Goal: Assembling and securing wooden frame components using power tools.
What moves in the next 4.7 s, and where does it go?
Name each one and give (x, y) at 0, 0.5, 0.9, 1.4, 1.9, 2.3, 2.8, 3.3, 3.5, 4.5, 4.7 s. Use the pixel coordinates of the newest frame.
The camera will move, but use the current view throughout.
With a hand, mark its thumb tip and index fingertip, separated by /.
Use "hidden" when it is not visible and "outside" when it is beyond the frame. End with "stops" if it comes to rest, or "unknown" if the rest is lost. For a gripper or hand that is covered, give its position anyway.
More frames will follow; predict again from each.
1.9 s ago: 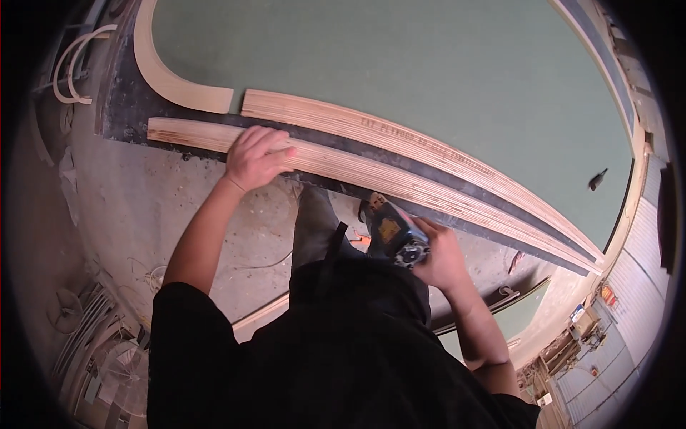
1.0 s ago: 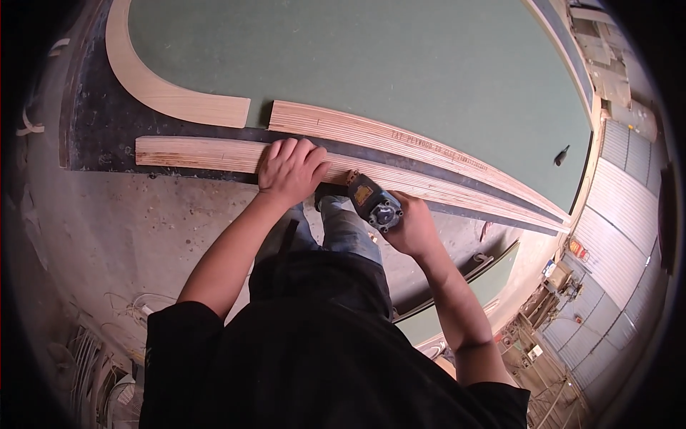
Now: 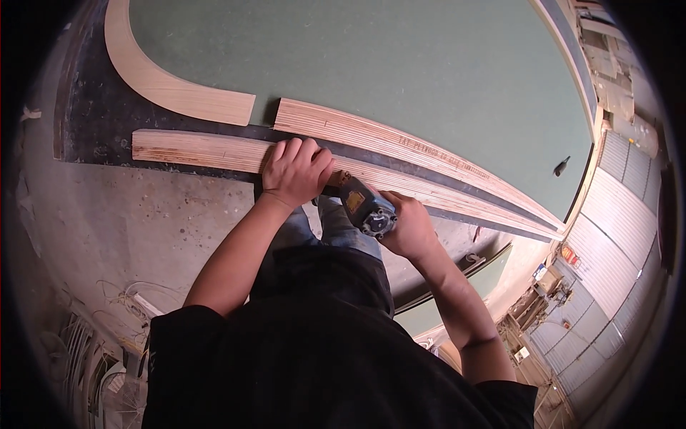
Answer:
blue pneumatic nail gun: (364, 205) (425, 257) (458, 258) (439, 222) (436, 216) (450, 237) (483, 246) (481, 228) (481, 227) (482, 232) (497, 252)
left hand: (330, 161)/(321, 158) (324, 160)/(320, 153) (403, 198)/(405, 173) (399, 189)/(402, 176) (406, 190)/(406, 178) (410, 194)/(405, 181) (453, 216)/(464, 189) (452, 200)/(462, 193) (453, 201)/(464, 194) (455, 205)/(462, 195) (453, 210)/(460, 192)
right hand: (374, 224)/(372, 195) (420, 275)/(423, 258) (457, 271)/(460, 257) (448, 234)/(446, 213) (442, 231)/(440, 210) (454, 250)/(454, 231) (485, 257)/(487, 244) (487, 240)/(486, 223) (486, 238)/(485, 221) (486, 242)/(487, 225) (495, 263)/(497, 252)

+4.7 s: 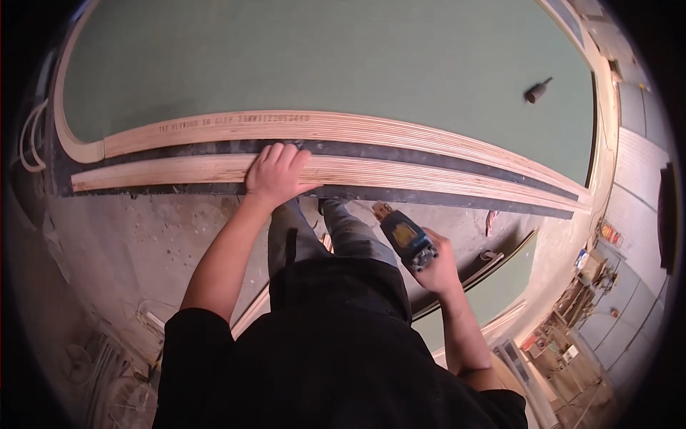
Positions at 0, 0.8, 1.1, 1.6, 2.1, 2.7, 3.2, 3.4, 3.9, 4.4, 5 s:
blue pneumatic nail gun: (406, 237) (448, 273) (462, 239) (445, 203) (444, 200) (501, 246) (503, 219) (497, 210) (494, 204) (499, 216) (537, 237)
thin translucent air hose: hidden (376, 218) (315, 241) (313, 237) (295, 236) (463, 237) (407, 250) (396, 246) (365, 236) (370, 240) (496, 232)
left hand: (315, 185)/(305, 156) (389, 173)/(379, 159) (415, 191)/(409, 161) (409, 185)/(404, 166) (404, 184)/(406, 165) (430, 195)/(429, 163) (461, 192)/(461, 174) (460, 192)/(465, 174) (460, 192)/(464, 178) (461, 192)/(465, 175) (439, 194)/(447, 166)
right hand: (407, 256)/(406, 237) (442, 289)/(448, 276) (463, 253)/(466, 239) (458, 217)/(451, 198) (454, 213)/(448, 193) (496, 261)/(498, 248) (509, 233)/(507, 218) (506, 220)/(502, 204) (502, 215)/(500, 203) (504, 226)/(502, 211) (532, 249)/(532, 242)

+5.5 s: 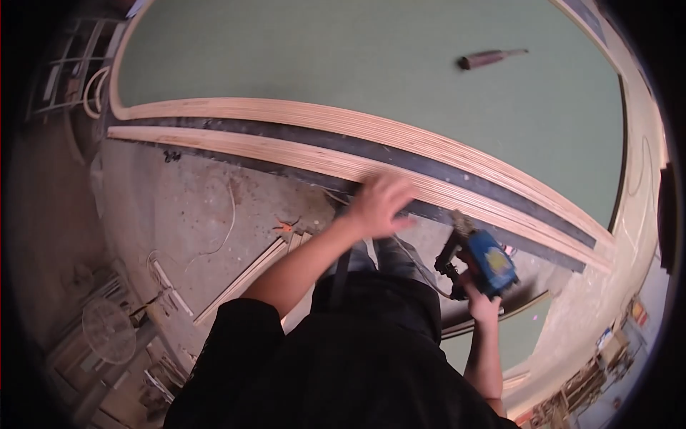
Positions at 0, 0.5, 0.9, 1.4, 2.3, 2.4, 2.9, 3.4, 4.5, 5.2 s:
blue pneumatic nail gun: (485, 261) (549, 261) (463, 248) (364, 295) (535, 304) (534, 307) (490, 280) (439, 216) (481, 280) (517, 275)
long stack of plywood strips: (348, 166) (348, 166) (348, 166) (348, 166) (348, 166) (348, 166) (348, 166) (348, 166) (348, 166) (471, 208)
thin translucent air hose: (413, 261) (328, 263) (242, 275) (120, 299) (412, 276) (428, 277) (420, 234) (407, 233) (292, 201) (479, 255)
left hand: (414, 224)/(415, 191) (314, 245)/(303, 246) (208, 229)/(215, 234) (68, 245)/(72, 235) (342, 233)/(338, 211) (387, 213)/(387, 186) (418, 201)/(411, 167) (395, 196)/(387, 168) (400, 200)/(391, 171) (476, 221)/(482, 199)
right hand: (460, 279)/(463, 262) (551, 285)/(564, 231) (472, 276)/(484, 208) (364, 338)/(389, 254) (522, 320)/(533, 306) (522, 322)/(532, 308) (488, 295)/(494, 272) (449, 235)/(445, 214) (473, 299)/(479, 284) (523, 290)/(524, 267)

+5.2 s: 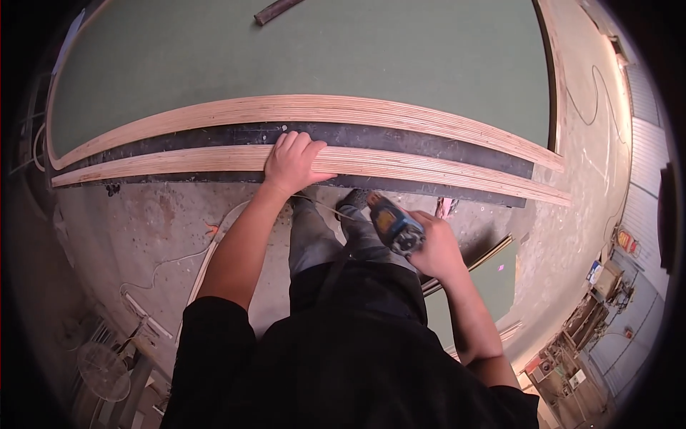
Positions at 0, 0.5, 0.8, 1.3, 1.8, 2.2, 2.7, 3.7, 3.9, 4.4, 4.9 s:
blue pneumatic nail gun: (394, 224) (358, 187) (357, 185) (391, 205) (464, 242) (415, 215) (384, 192) (406, 214) (448, 243) (445, 232) (425, 205)
long stack of plywood strips: (311, 160) (284, 158) (272, 160) (294, 160) (338, 167) (323, 166) (292, 163) (293, 162) (304, 173) (321, 172) (314, 169)
thin translucent air hose: (327, 209) (214, 188) (206, 187) (226, 182) (405, 222) (355, 204) (236, 184) (245, 185) (341, 206) (281, 188) (284, 191)
left hand: (329, 173)/(322, 146) (328, 174)/(326, 148) (330, 174)/(328, 149) (334, 176)/(328, 149) (333, 189)/(332, 145) (354, 181)/(351, 155) (350, 181)/(349, 154) (347, 181)/(347, 155) (308, 188)/(304, 159) (386, 194)/(387, 164) (386, 191)/(387, 164)
right hand: (410, 242)/(402, 212) (373, 202)/(363, 179) (369, 199)/(362, 175) (400, 220)/(396, 198) (464, 255)/(467, 245) (427, 230)/(423, 204) (400, 208)/(390, 183) (416, 231)/(412, 210) (444, 257)/(447, 241) (445, 249)/(448, 233) (443, 223)/(435, 199)

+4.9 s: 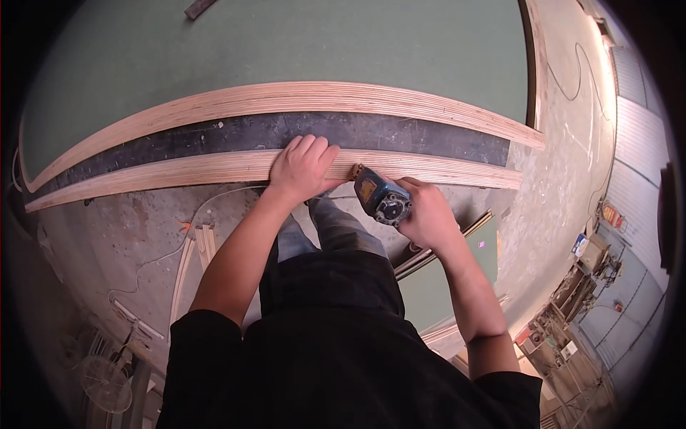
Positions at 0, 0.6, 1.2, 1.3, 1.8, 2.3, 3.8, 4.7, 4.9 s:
blue pneumatic nail gun: (381, 195) (380, 191) (437, 295) (446, 298) (492, 229) (465, 196) (524, 209) (510, 196) (508, 196)
long stack of plywood strips: (257, 165) (259, 165) (271, 160) (271, 160) (341, 162) (329, 165) (393, 166) stops
thin translucent air hose: (225, 193) (226, 190) (381, 229) (399, 230) (434, 211) (344, 205) (494, 224) (411, 197) (411, 196)
left hand: (339, 180)/(335, 151) (339, 180)/(335, 152) (341, 178)/(340, 145) (360, 179)/(363, 142) (427, 181)/(430, 156) (420, 182)/(419, 155) (484, 188)/(488, 162) (469, 187)/(470, 166) (468, 187)/(472, 165)
right hand: (402, 214)/(392, 188) (398, 209)/(391, 185) (424, 307)/(430, 297) (436, 306)/(444, 297) (495, 240)/(496, 224) (479, 210)/(470, 188) (527, 222)/(527, 210) (520, 208)/(515, 194) (519, 207)/(515, 193)

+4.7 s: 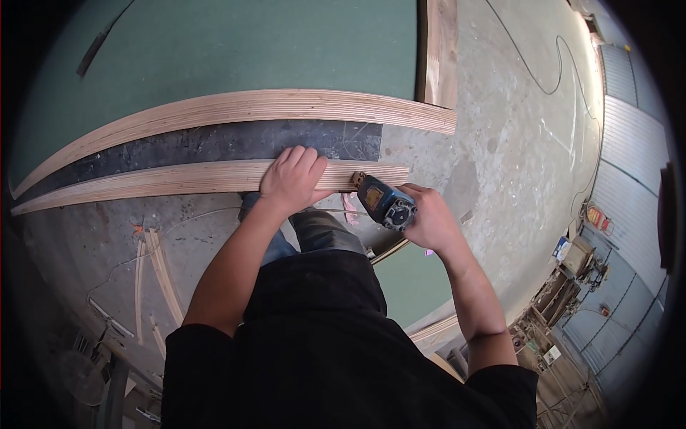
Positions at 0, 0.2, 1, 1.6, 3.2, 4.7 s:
blue pneumatic nail gun: (385, 202) (380, 202) (379, 204) (370, 204) (261, 212) hidden
long stack of plywood strips: (204, 178) (204, 177) (202, 176) (203, 178) (80, 240) (160, 194)
thin translucent air hose: (220, 209) (220, 208) (217, 209) (214, 209) (120, 303) hidden
left hand: (328, 192)/(322, 165) (327, 191)/(323, 163) (325, 192)/(324, 164) (328, 190)/(324, 165) (254, 282)/(212, 261) (207, 307)/(203, 308)
right hand: (404, 218)/(395, 198) (400, 217)/(392, 197) (398, 221)/(387, 194) (388, 220)/(380, 197) (250, 224)/(236, 185) (375, 183)/(412, 157)

